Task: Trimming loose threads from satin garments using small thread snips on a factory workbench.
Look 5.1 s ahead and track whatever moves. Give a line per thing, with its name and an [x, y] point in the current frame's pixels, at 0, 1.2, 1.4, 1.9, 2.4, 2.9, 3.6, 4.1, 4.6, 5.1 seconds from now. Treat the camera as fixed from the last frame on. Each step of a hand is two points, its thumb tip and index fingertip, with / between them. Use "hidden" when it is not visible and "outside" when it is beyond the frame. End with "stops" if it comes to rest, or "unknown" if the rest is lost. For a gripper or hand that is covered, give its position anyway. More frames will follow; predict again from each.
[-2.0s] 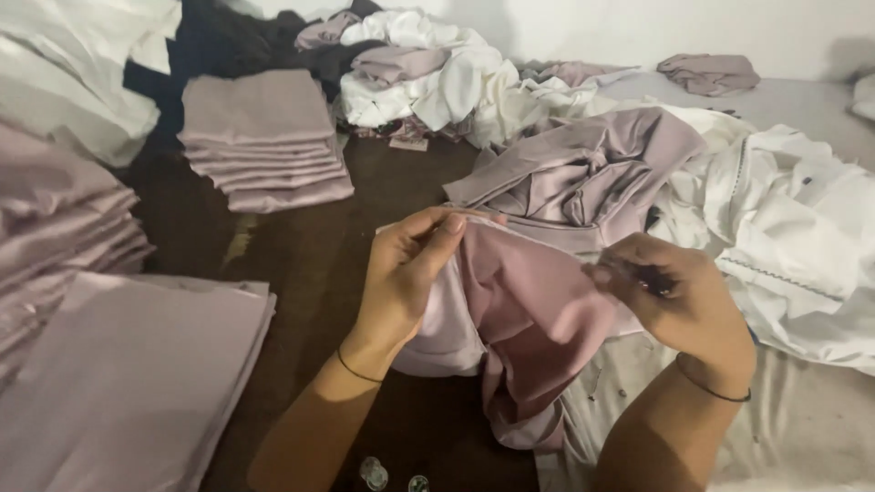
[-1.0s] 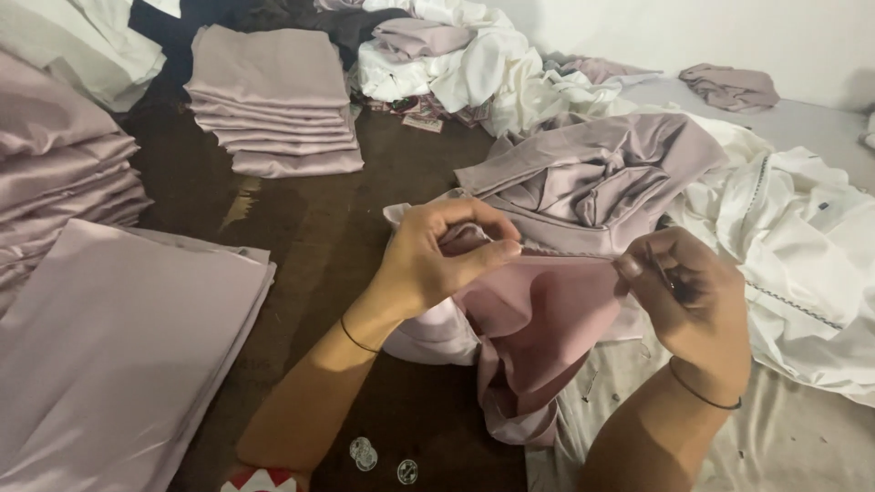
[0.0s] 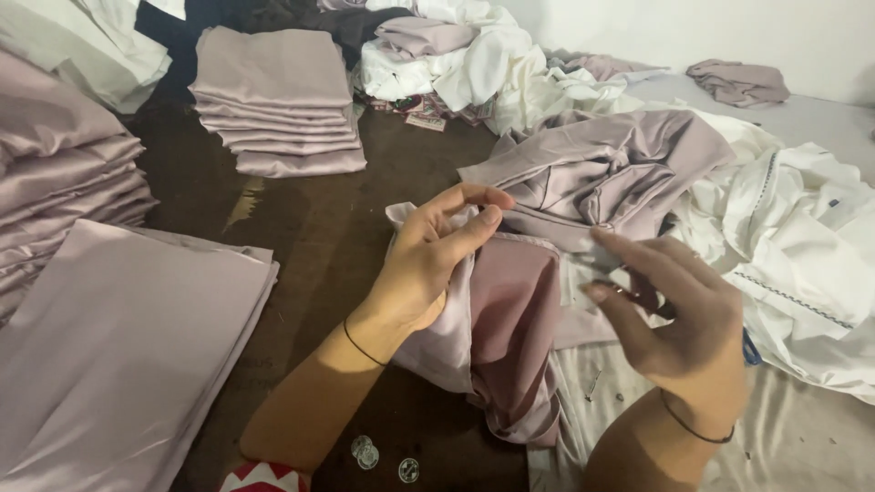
mauve satin garment: [503, 317] [504, 319] [502, 318] [502, 320] [503, 340] [535, 310] [528, 302] [500, 328] [519, 304] [566, 323]
small thread snips: [636, 297] [575, 262] [573, 259] [574, 261] [633, 278] [783, 255] [741, 237] [609, 275] [852, 259] [782, 256]
left hand: [500, 212]/[506, 210] [505, 216]/[502, 213] [503, 214]/[502, 213] [502, 212]/[502, 208] [537, 277]/[536, 222] [478, 222]/[482, 218] [475, 202]/[494, 198] [510, 239]/[524, 262] [436, 224]/[457, 233] [587, 385]/[572, 285]
right hand: [584, 287]/[598, 237] [564, 271]/[572, 243] [563, 269]/[570, 240] [559, 275]/[571, 232] [582, 258]/[584, 288] [725, 233]/[727, 252] [685, 224]/[714, 277] [549, 273]/[553, 239] [772, 233]/[786, 254] [717, 225]/[715, 246]

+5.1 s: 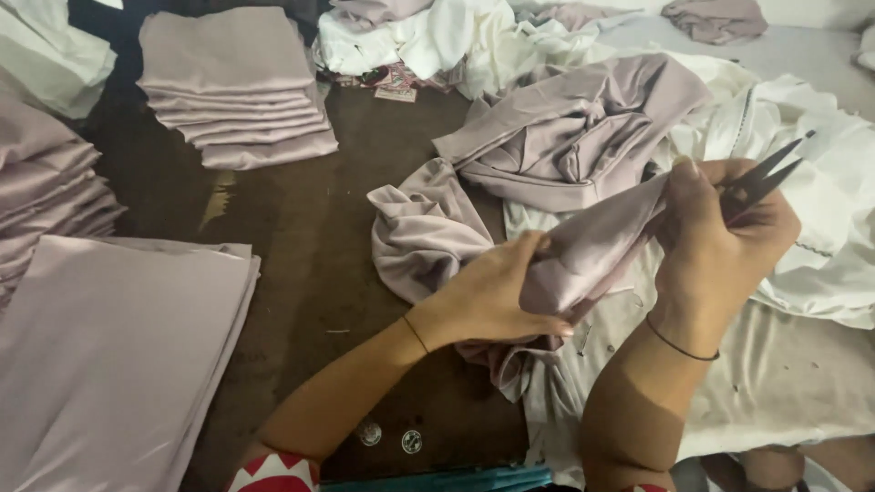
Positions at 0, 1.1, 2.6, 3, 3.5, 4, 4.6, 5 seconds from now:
mauve satin garment: [547, 280] [526, 274] [483, 279] [483, 281] [482, 283] [482, 284] stops
small thread snips: [752, 187] [802, 179] [630, 238] [592, 205] [578, 234] [574, 240] stops
left hand: [572, 338]/[552, 242] [512, 235]/[506, 199] [458, 179]/[401, 216] [449, 178]/[403, 219] [464, 186]/[401, 227] [474, 198]/[410, 227] stops
right hand: [687, 163]/[686, 185] [795, 143]/[748, 179] [607, 217]/[584, 176] [585, 216]/[592, 159] [533, 242]/[564, 209] [526, 248]/[563, 218] [535, 249]/[570, 221] [536, 252]/[570, 227]

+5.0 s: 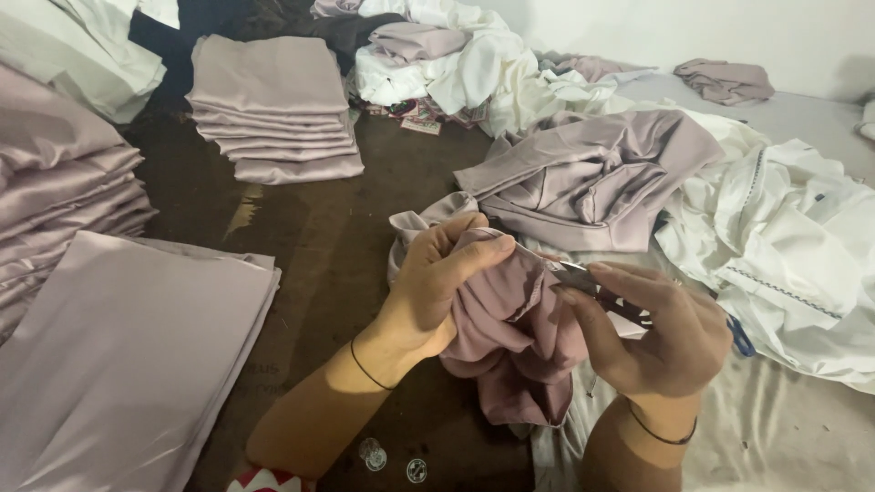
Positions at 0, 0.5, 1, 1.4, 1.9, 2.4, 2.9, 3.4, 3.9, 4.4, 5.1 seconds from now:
mauve satin garment: [509, 325] [508, 323] [513, 323] [512, 328] [513, 330] [513, 328] [513, 332] [513, 334] [510, 331] [512, 330] [531, 326]
small thread snips: [602, 291] [601, 287] [602, 287] [595, 288] [579, 282] [596, 296] [593, 294] [625, 299] [578, 287] [585, 290] [687, 268]
left hand: [510, 241]/[449, 261] [509, 239]/[448, 261] [521, 250]/[445, 266] [522, 252]/[469, 279] [522, 254]/[455, 277] [522, 248]/[457, 272] [523, 257]/[454, 284] [521, 255]/[467, 287] [512, 248]/[443, 268] [517, 251]/[447, 270] [475, 283]/[490, 281]
right hand: [564, 293]/[599, 272] [566, 283]/[606, 265] [566, 287]/[604, 268] [568, 286]/[596, 274] [568, 289]/[589, 278] [566, 298]/[592, 276] [568, 296]/[583, 276] [567, 291]/[599, 248] [542, 293]/[576, 265] [547, 294]/[576, 271] [624, 268]/[640, 275]

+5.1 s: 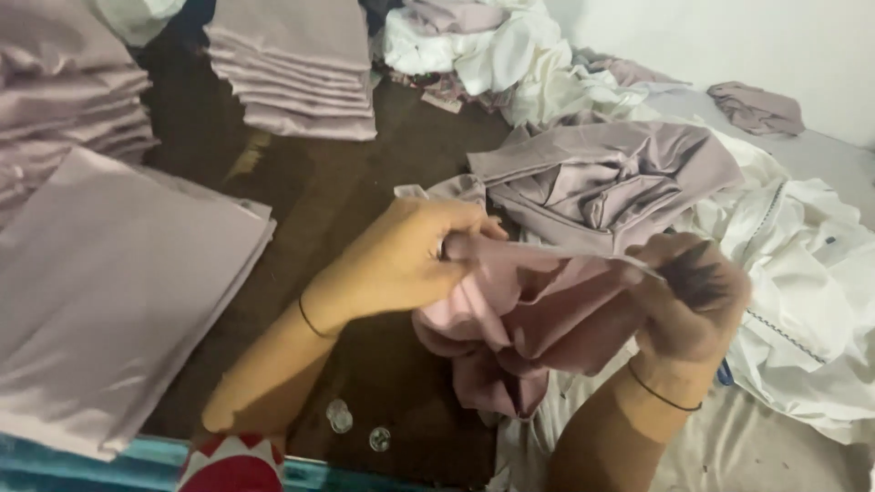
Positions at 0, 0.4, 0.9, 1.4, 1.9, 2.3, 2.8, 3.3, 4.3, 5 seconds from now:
mauve satin garment: [522, 312] [587, 323] [540, 312] [526, 322] [527, 318] [518, 317] [513, 321] [511, 331] [508, 321] [508, 318]
small thread snips: [690, 280] [778, 260] [721, 284] [730, 273] [756, 291] [696, 257] [629, 285] [654, 290] [656, 206] [622, 282]
left hand: [474, 259]/[490, 259] [533, 273]/[487, 266] [487, 226]/[416, 218] [499, 247]/[421, 230] [490, 228]/[428, 224] [513, 207]/[433, 215] [519, 225]/[440, 230] [538, 262]/[557, 249] [549, 237]/[556, 231] [540, 222]/[555, 206]
right hand: [627, 270]/[641, 279] [724, 245]/[741, 271] [661, 248]/[681, 263] [670, 237]/[692, 271] [695, 244]/[710, 260] [665, 241]/[687, 206] [578, 277]/[612, 243] [603, 274]/[600, 281] [646, 231]/[639, 180] [580, 272]/[608, 249]

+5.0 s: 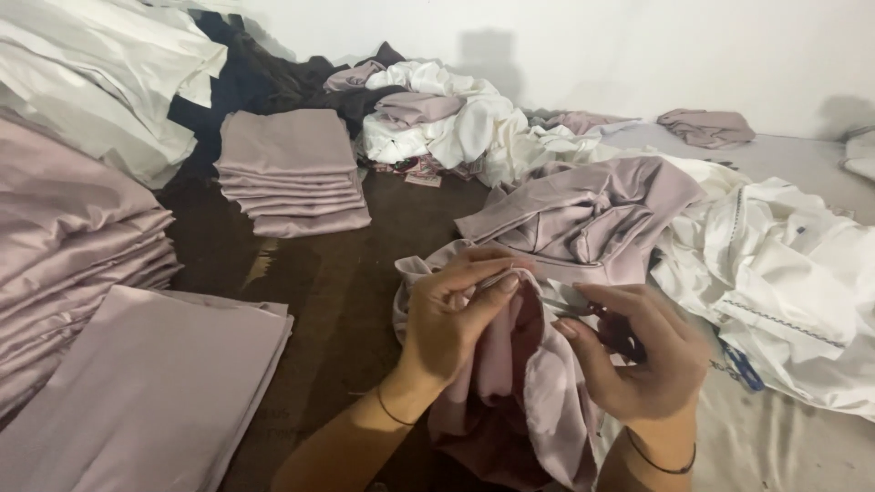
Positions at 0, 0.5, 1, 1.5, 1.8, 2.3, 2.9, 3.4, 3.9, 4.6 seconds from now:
mauve satin garment: [509, 372] [511, 372] [518, 370] [513, 375] [513, 380] [516, 387] [515, 393] [515, 399] stops
small thread snips: [599, 318] [587, 314] [593, 287] [590, 321] [586, 321] [588, 339] [589, 345] [584, 349] stops
left hand: [515, 281]/[526, 264] [520, 293]/[527, 288] [512, 275]/[521, 270] [519, 297]/[525, 275] [529, 317]/[536, 301] [518, 328]/[531, 318] [523, 331]/[532, 319] [527, 332]/[538, 317] stops
right hand: [560, 317]/[580, 291] [543, 308]/[544, 306] [556, 284]/[564, 261] [556, 320]/[580, 285] [566, 330]/[584, 293] [563, 347]/[577, 314] [565, 354]/[582, 320] [556, 357]/[576, 321] [557, 358]/[575, 327] [562, 358]/[579, 331]

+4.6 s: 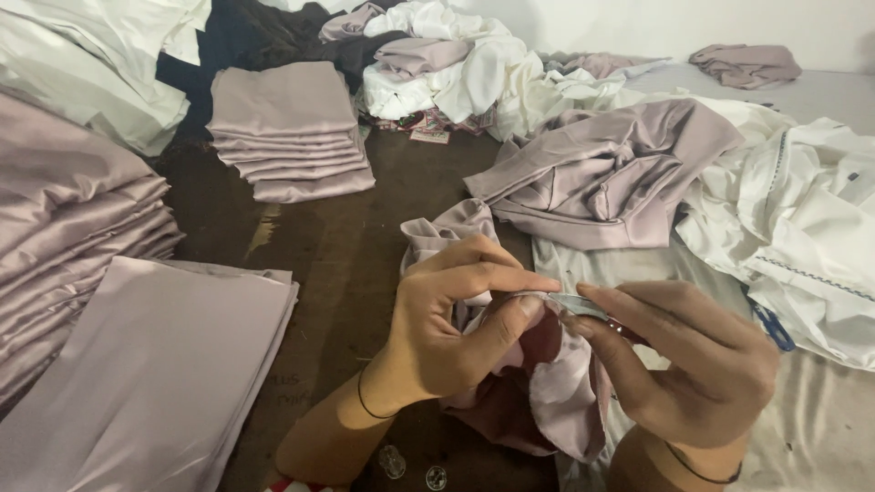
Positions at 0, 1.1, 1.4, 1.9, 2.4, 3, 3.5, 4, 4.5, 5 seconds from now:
mauve satin garment: [522, 372] [567, 330] [573, 328] [577, 312] [544, 317] [539, 333] [541, 338] [538, 341] [539, 345] [538, 351]
small thread snips: [596, 313] [778, 276] [808, 273] [811, 252] [677, 262] [631, 270] [610, 286] [603, 284] [600, 286] [620, 303]
left hand: [535, 297]/[551, 283] [534, 274]/[531, 262] [538, 279]/[526, 272] [525, 255]/[522, 251] [497, 233]/[466, 248] [525, 251]/[456, 281] [536, 265]/[462, 293] [533, 268]/[459, 292] [535, 274]/[460, 295] [538, 282]/[466, 304]
right hand: [575, 323]/[594, 294] [749, 248]/[729, 256] [773, 224]/[755, 243] [781, 200]/[777, 221] [637, 256]/[629, 264] [615, 287]/[619, 232] [586, 290]/[607, 260] [592, 294]/[605, 260] [594, 296]/[607, 268] [582, 310]/[592, 270]

